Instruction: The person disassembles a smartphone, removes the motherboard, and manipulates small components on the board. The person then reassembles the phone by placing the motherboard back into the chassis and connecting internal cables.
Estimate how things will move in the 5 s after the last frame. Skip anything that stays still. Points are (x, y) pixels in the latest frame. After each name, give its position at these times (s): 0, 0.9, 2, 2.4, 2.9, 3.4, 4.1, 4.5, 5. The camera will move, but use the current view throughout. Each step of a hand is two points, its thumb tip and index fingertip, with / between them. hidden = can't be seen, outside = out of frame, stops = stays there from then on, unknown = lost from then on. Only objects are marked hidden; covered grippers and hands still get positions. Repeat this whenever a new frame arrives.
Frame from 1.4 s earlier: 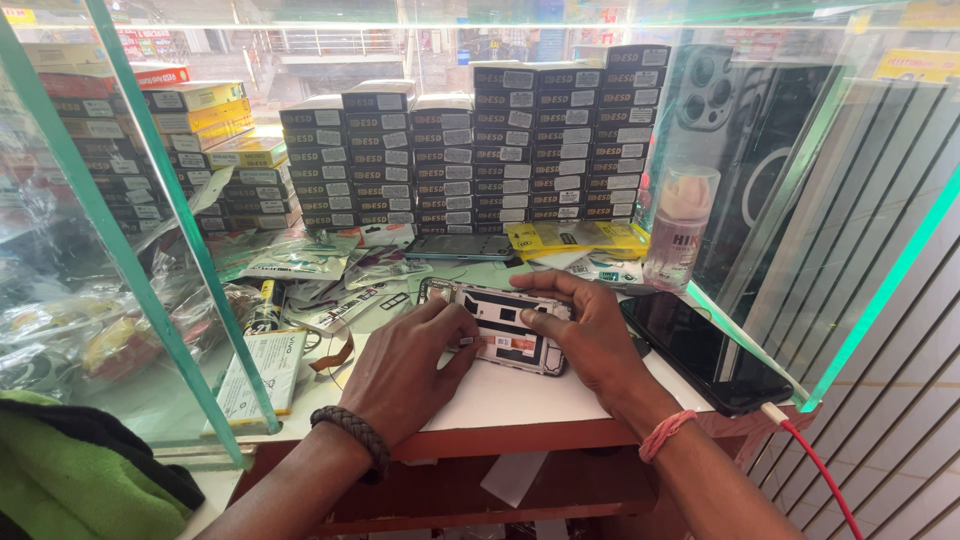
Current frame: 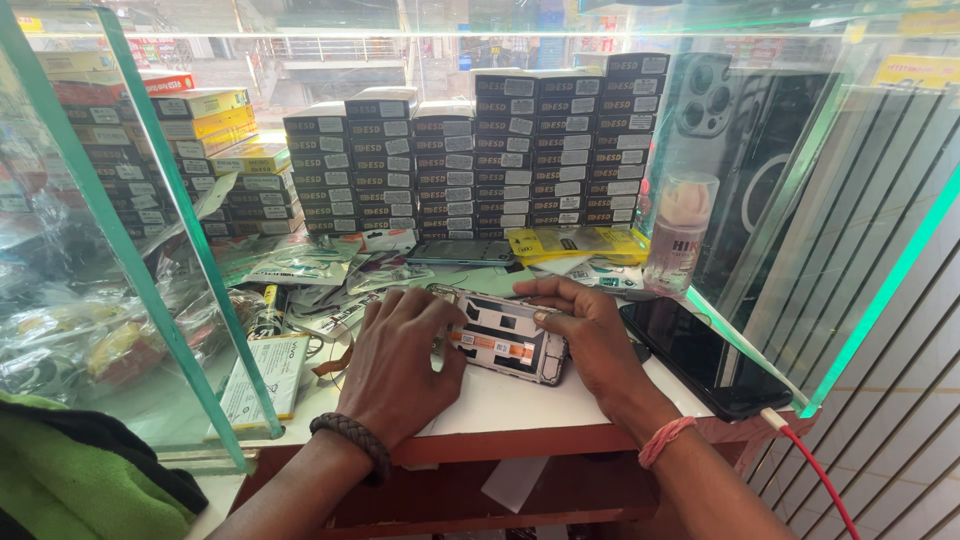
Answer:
opened smartphone chassis: (495, 334) (494, 333) (488, 329) (486, 333) (488, 337) (488, 340) (442, 293) stops
phone motherboard with copper shield: hidden (436, 317) (438, 315) (437, 321) (437, 331) (439, 330) (394, 306) stops
thin metal pry blade: hidden hidden hidden hidden hidden hidden (530, 344) (493, 359) (462, 412)
left hand: (450, 348)/(455, 325) (425, 301)/(420, 294) (417, 305)/(421, 288) (412, 305)/(421, 295) (416, 310)/(426, 298) (457, 340)/(428, 304) (413, 300)/(381, 278) stops
right hand: (537, 317)/(517, 292) (524, 322)/(517, 293) (486, 381)/(500, 289) (481, 383)/(502, 296) (489, 387)/(501, 303) (483, 386)/(492, 304) (550, 328)/(541, 316) (512, 362)/(502, 361) (479, 452)/(471, 415)

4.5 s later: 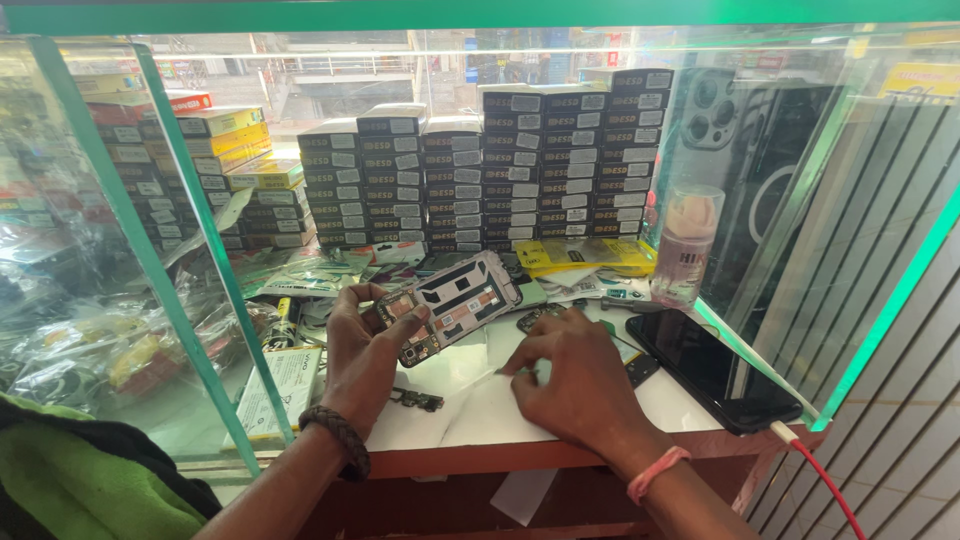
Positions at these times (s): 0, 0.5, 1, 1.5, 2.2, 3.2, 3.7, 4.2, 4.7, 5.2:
opened smartphone chassis: (449, 307) (448, 307) (451, 307) (481, 309) (480, 345) (485, 345) (503, 353) (509, 353) (499, 358) (497, 355)
phone motherboard with copper shield: (403, 318) (404, 317) (406, 316) (433, 326) (425, 341) (435, 312) (453, 322) (460, 330) stops
thin metal pry blade: (502, 370) (472, 424) (527, 356) (573, 301) (562, 309) (540, 317) (524, 320) (508, 323) (490, 326) hidden
left hand: (423, 313)/(392, 292) (424, 310)/(391, 291) (426, 305)/(394, 288) (442, 302)/(448, 306) (442, 343)/(426, 322) (468, 332)/(409, 316) (473, 337)/(439, 318) (485, 349)/(466, 331) (482, 351)/(467, 329) (478, 330)/(471, 328)
right hand: (521, 374)/(511, 373) (489, 465)/(481, 427) (505, 425)/(504, 418) (580, 297)/(579, 300) (571, 303)/(571, 308) (545, 322)/(550, 323) (549, 308)/(559, 308) (526, 350)/(521, 310) (500, 330)/(494, 314) (494, 321)/(495, 308)

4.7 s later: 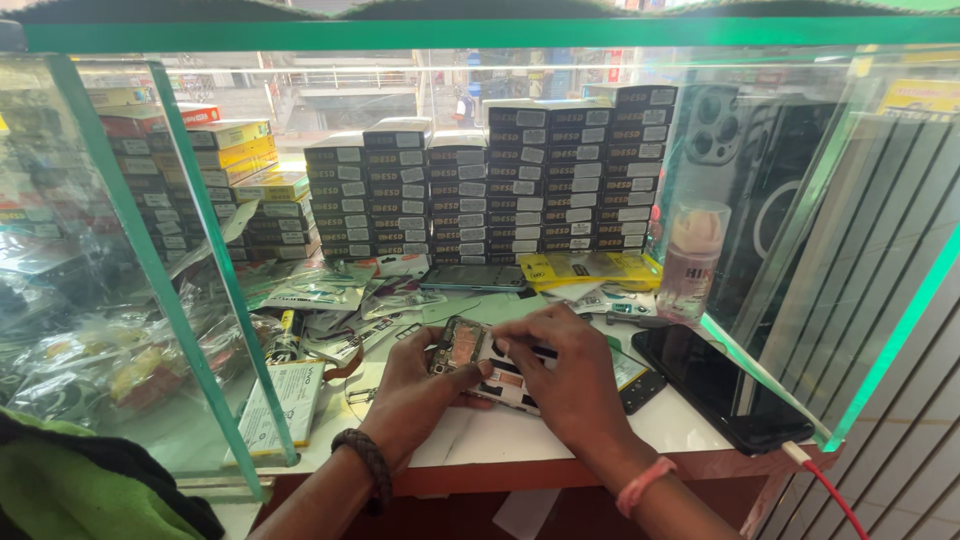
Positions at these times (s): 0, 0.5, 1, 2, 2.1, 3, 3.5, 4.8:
opened smartphone chassis: (506, 374) (503, 370) (501, 367) (479, 371) (477, 372) (474, 383) (482, 363) (488, 368)
left hand: (489, 366)/(472, 344) (485, 345)/(477, 342) (452, 339)/(471, 339) (444, 346)/(459, 330) (444, 345)/(463, 332) (449, 350)/(475, 347) (445, 346)/(468, 343) (442, 349)/(466, 345)
right hand: (506, 345)/(500, 329) (501, 336)/(501, 323) (497, 340)/(496, 328) (481, 379)/(471, 363) (479, 377)/(469, 364) (486, 383)/(462, 375) (493, 394)/(471, 379) (494, 395)/(462, 379)

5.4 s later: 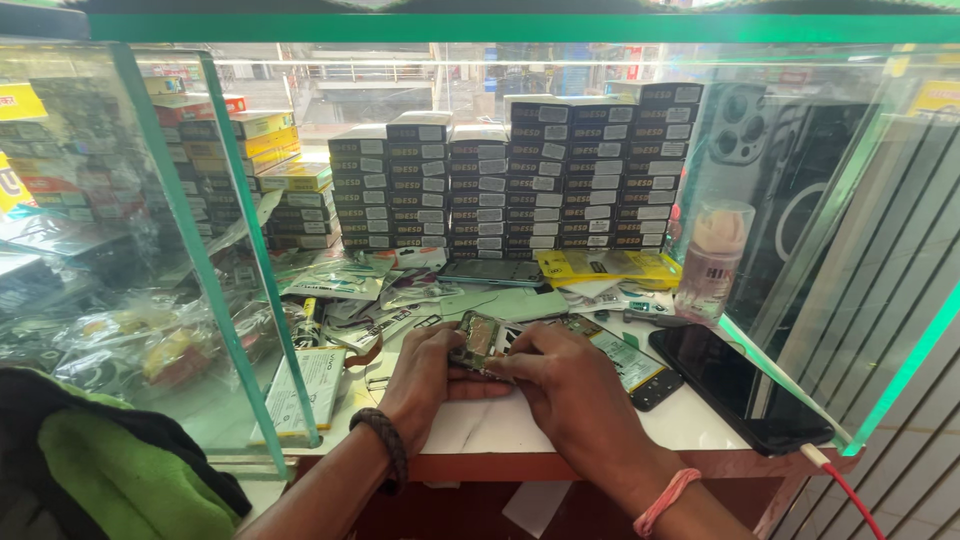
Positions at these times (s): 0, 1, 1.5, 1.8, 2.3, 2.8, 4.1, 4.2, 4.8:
opened smartphone chassis: (506, 351) (518, 357) (513, 354) (512, 353) (520, 351) (518, 352) (547, 368) (546, 371) (524, 370)
thin metal pry blade: hidden (518, 332) hidden hidden hidden hidden (517, 310) (514, 321) (507, 330)
left hand: (456, 331)/(486, 343) (478, 337)/(493, 331) (504, 368)/(487, 326) (504, 366)/(485, 324) (504, 371)/(487, 326) (504, 370)/(489, 327) (511, 374)/(491, 327) (506, 377)/(479, 313) (500, 351)/(479, 329)
right hand: (513, 380)/(492, 363) (529, 339)/(530, 334) (518, 332)/(519, 340) (519, 329)/(520, 334) (518, 312)/(521, 305) (516, 316)/(519, 311) (514, 312)/(515, 319) (516, 320)/(516, 327) (519, 333)/(527, 331)

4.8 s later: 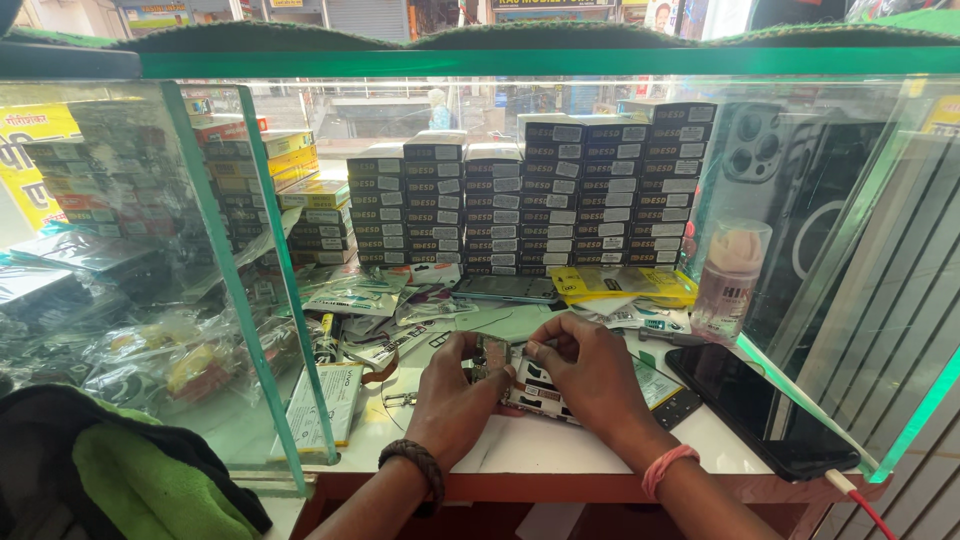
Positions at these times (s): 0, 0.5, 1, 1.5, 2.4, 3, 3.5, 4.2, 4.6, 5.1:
phone motherboard with copper shield: (492, 360) (486, 356) (491, 360) (481, 359) (479, 361) (511, 341) (537, 368) (500, 349) (501, 354) (503, 357)
thin metal pry blade: (519, 345) hidden hidden hidden (567, 383) hidden hidden hidden hidden hidden
left hand: (512, 366)/(491, 344) (493, 344)/(484, 344) (499, 351)/(485, 342) (470, 337)/(484, 339) (464, 355)/(483, 336) (503, 362)/(509, 351) (499, 375)/(513, 365) (485, 338)/(493, 335) (488, 343)/(490, 337) (491, 346)/(491, 341)
right hand: (531, 349)/(539, 346) (544, 367)/(551, 357) (544, 371)/(552, 362) (548, 367)/(555, 361) (549, 378)/(548, 374) (543, 385)/(549, 325) (546, 368)/(548, 336) (560, 386)/(560, 376) (558, 389)/(558, 375) (559, 380)/(562, 377)

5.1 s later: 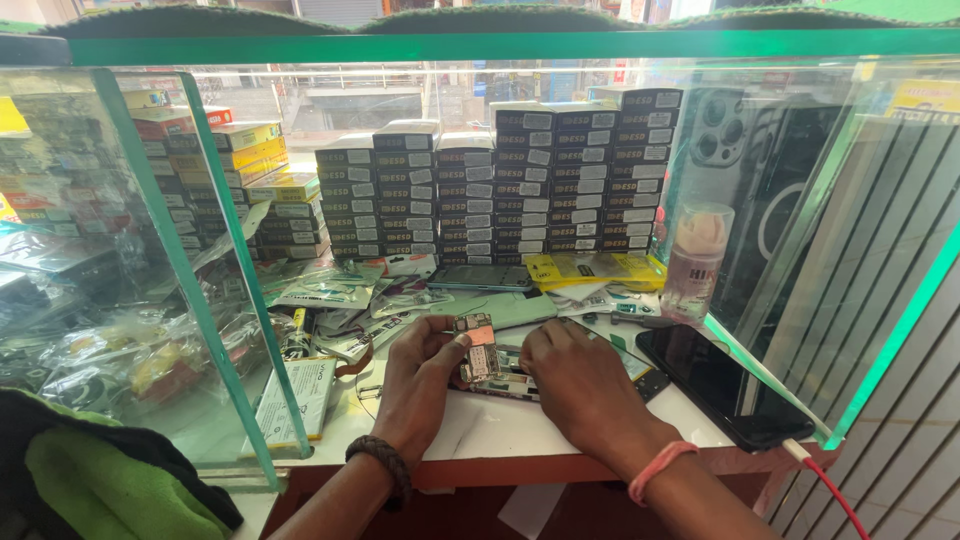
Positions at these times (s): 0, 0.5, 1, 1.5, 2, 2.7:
opened smartphone chassis: (510, 375) (510, 375) (490, 366) (448, 363) stops
phone motherboard with copper shield: (477, 347) (446, 334) (478, 349) (500, 371) (490, 374) (492, 380)
left hand: (464, 336)/(465, 332) (423, 328)/(419, 318) (460, 340)/(454, 330) (490, 352)/(478, 334) (483, 356)/(487, 337) (488, 365)/(491, 348)
right hand: (533, 367)/(536, 364) (570, 335)/(571, 334) (561, 333)/(549, 349) (511, 366)/(506, 349) (511, 382)/(503, 367) (504, 389)/(500, 373)

